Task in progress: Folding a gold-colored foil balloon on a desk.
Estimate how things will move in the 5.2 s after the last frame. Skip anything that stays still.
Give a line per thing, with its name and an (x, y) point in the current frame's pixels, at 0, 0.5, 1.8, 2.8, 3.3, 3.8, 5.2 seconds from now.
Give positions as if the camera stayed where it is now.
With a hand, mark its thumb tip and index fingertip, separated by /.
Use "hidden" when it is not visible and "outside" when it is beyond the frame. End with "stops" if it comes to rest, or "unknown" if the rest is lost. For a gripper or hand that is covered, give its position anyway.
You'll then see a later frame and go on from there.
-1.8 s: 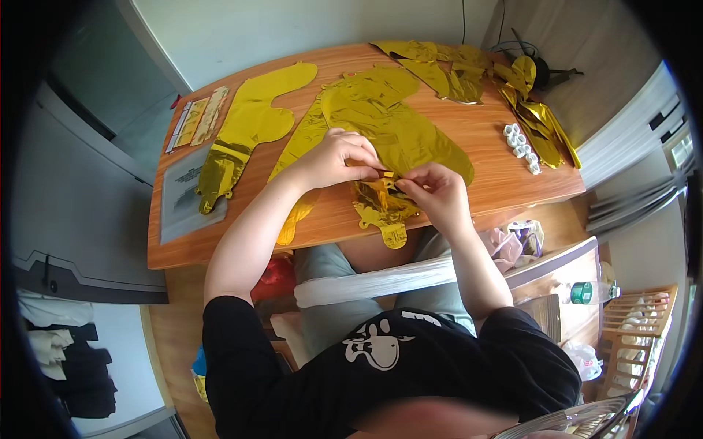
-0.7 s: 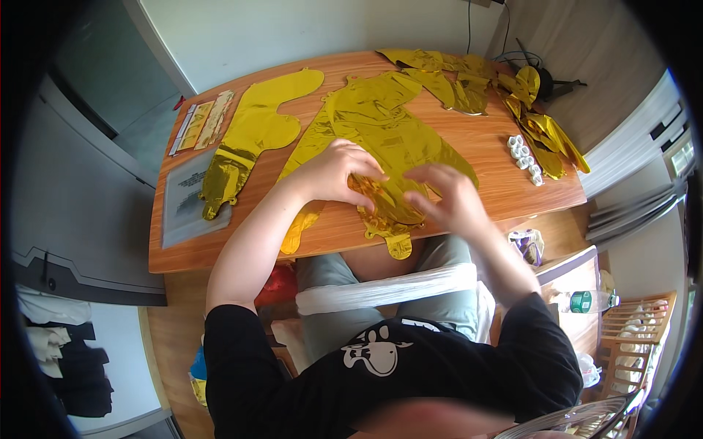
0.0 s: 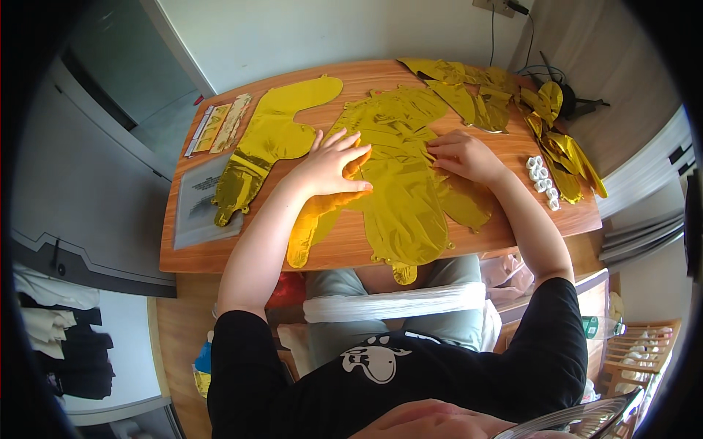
left hand: (367, 190)/(366, 148) (342, 200)/(328, 132) (365, 185)/(348, 129) (358, 154)/(336, 119) unknown
right hand: (441, 163)/(434, 149) (438, 169)/(431, 151) (432, 177)/(428, 156) (437, 169)/(429, 150) (436, 172)/(430, 152) (441, 170)/(433, 151) (435, 176)/(428, 156)

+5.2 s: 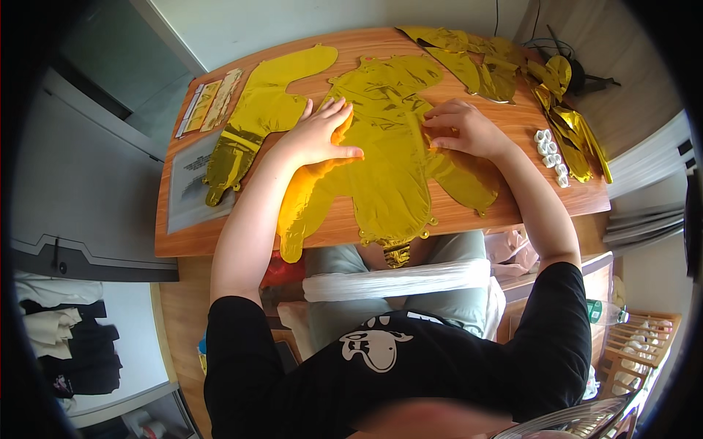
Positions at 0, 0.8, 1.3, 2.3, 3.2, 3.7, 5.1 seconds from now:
right hand: (438, 146)/(430, 124) (439, 128)/(433, 113) (425, 65)/(445, 46) (384, 64)/(381, 55) (369, 82)/(377, 60) (374, 70)/(382, 47) (397, 118)/(392, 99)

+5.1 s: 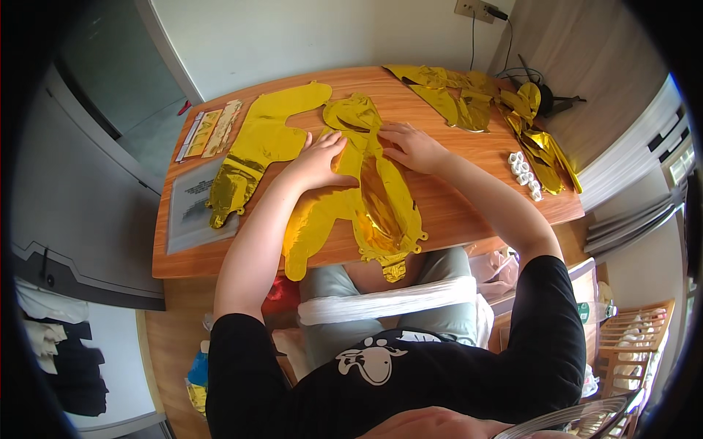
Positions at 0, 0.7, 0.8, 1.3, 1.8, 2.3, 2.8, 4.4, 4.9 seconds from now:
large gold foil letter balloon: (368, 178) (362, 180) (362, 180) (358, 182) (354, 184) (345, 182) (345, 185) (350, 188) (356, 186)
left hand: (357, 186)/(343, 137) (346, 179)/(342, 136) (344, 178)/(343, 136) unknown
right hand: (386, 150)/(382, 133) (370, 163)/(375, 128) (370, 164)/(374, 128) unknown

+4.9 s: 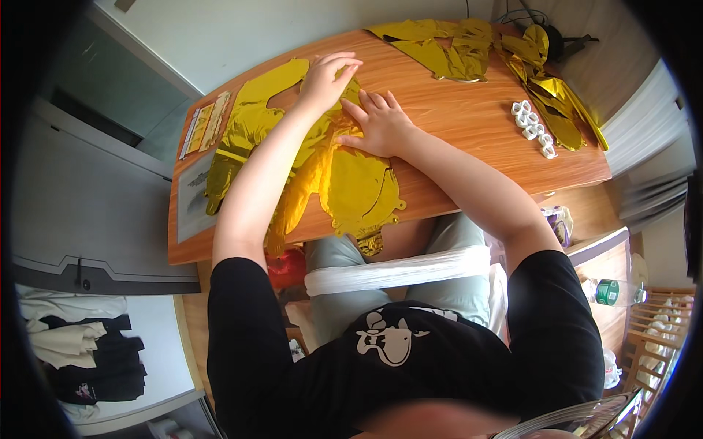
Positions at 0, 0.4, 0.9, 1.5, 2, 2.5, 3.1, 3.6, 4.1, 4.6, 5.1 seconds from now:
left hand: (353, 70)/(355, 66) (379, 176)/(379, 168) (376, 194)/(386, 173) (323, 188)/(331, 176) (323, 183)/(339, 182) (333, 189)/(352, 190) (355, 192)/(345, 147) (352, 193)/(348, 145) (351, 195)/(341, 133) (352, 202)/(348, 125) (353, 211)/(356, 127)
right hand: (333, 143)/(341, 99) (351, 143)/(344, 99) (350, 138)/(346, 97) (339, 137)/(347, 94) (340, 135)/(348, 93) (340, 134)/(347, 95) (346, 127)/(346, 94) unknown

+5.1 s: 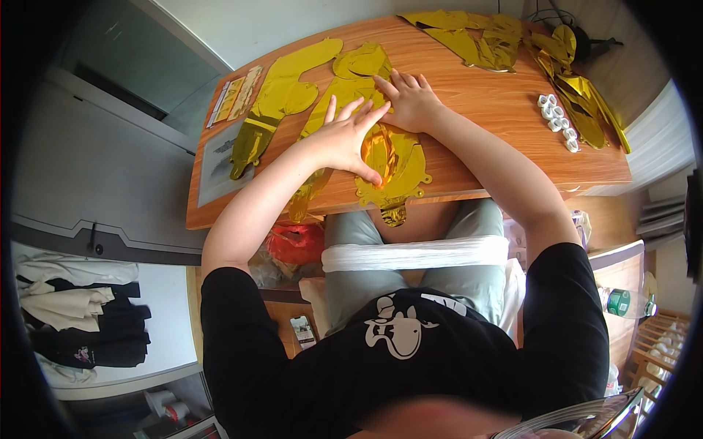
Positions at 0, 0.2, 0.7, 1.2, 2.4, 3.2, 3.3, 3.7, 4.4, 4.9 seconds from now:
large gold foil letter balloon: (367, 132) (369, 133) (363, 131) (360, 133) (388, 128) (389, 128) (389, 129) (390, 129) (385, 122) (388, 121)
left hand: (378, 185)/(387, 104) (380, 185)/(385, 106) (368, 189)/(349, 133) (295, 199)/(304, 213) (376, 130)/(367, 88) (378, 134)/(371, 91) (377, 133)/(373, 92) (379, 134)/(374, 92) (377, 135)/(378, 92) (373, 121)/(378, 90)

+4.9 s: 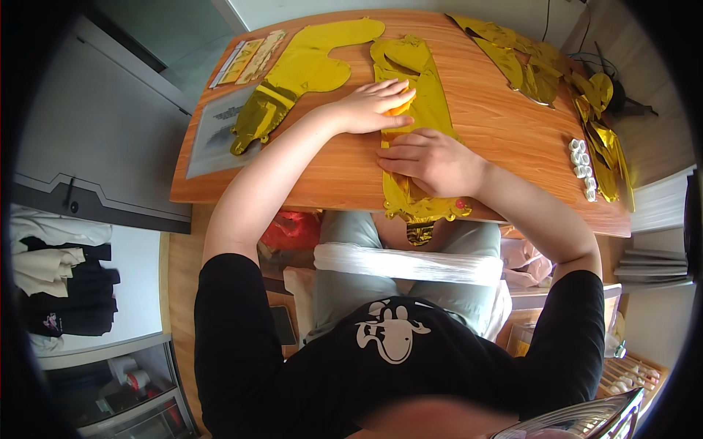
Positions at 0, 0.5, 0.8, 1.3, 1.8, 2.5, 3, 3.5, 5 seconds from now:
left hand: (400, 121)/(411, 88) (378, 91)/(373, 72) (375, 91)/(374, 68) (399, 101)/(401, 75) (406, 135)/(411, 95) (414, 147)/(416, 99) (416, 146)/(422, 98) unknown
right hand: (410, 176)/(385, 163) (406, 181)/(381, 165) (404, 181)/(379, 164) (404, 181)/(379, 162) (419, 158)/(403, 140) (444, 116)/(437, 103) (468, 154)/(452, 122) (479, 174)/(463, 135) (436, 176)/(427, 159)

